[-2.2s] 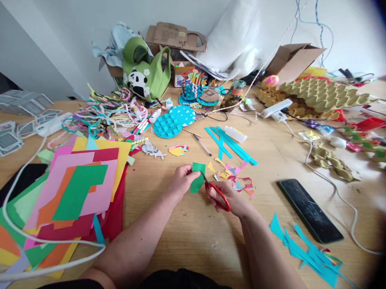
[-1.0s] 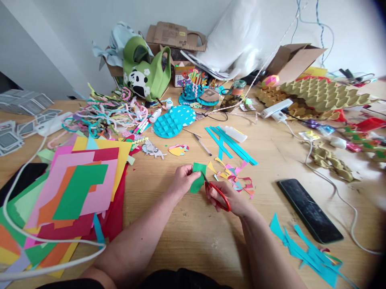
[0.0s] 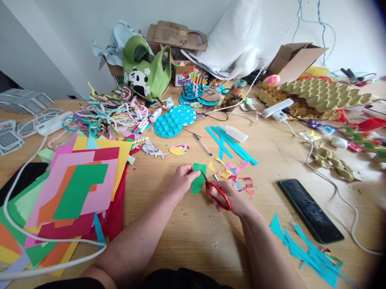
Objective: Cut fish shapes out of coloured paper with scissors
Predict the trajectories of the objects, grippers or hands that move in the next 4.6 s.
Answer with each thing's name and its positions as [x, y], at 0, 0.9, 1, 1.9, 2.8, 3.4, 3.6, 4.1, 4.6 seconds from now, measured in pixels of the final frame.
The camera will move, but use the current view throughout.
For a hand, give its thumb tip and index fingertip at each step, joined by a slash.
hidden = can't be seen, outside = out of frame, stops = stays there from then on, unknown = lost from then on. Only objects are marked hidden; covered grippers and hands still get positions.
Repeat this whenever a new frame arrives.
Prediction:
small green paper fish cutout: [199, 178] [200, 180] [200, 180] [201, 180] [200, 182] [203, 176] [204, 174] [207, 175] [209, 176]
right hand: [206, 192]/[213, 200] [209, 190]/[213, 200] [209, 189]/[213, 200] [209, 190]/[213, 200] [208, 191]/[213, 200] [215, 183]/[211, 197] [215, 184]/[212, 198] [207, 198]/[212, 198] [204, 201]/[208, 195]

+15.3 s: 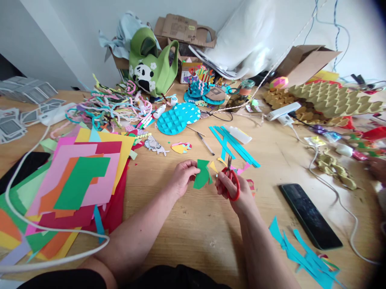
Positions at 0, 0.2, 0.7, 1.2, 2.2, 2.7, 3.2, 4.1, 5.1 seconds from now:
small green paper fish cutout: [202, 174] [206, 183] [212, 172] [203, 169] [190, 163] stops
red-handled scissors: [230, 178] [232, 178] [243, 178] [230, 182] [209, 189] stops
left hand: [202, 171]/[201, 169] [209, 182]/[210, 179] [209, 175]/[214, 175] [213, 172]/[210, 175] [201, 164]/[198, 167] [202, 164]/[199, 166] [202, 165]/[200, 166] stops
right hand: [218, 172]/[218, 184] [217, 174]/[220, 180] [227, 171]/[228, 178] [216, 174]/[217, 181] [201, 180]/[201, 194] [200, 181]/[202, 193] stops

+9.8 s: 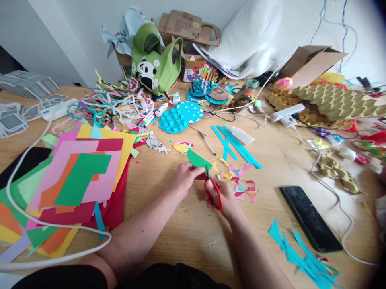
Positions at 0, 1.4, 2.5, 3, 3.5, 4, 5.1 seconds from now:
small green paper fish cutout: [198, 160] [207, 168] [204, 179] stops
red-handled scissors: [212, 189] [223, 188] [220, 191] stops
left hand: [208, 169]/[208, 171] [207, 170]/[201, 160] [211, 173]/[206, 176] stops
right hand: [201, 182]/[207, 195] [220, 176]/[216, 198] [215, 181]/[213, 199] [214, 180]/[212, 198] [214, 179]/[211, 198] [214, 179]/[211, 198] [212, 181]/[211, 198]

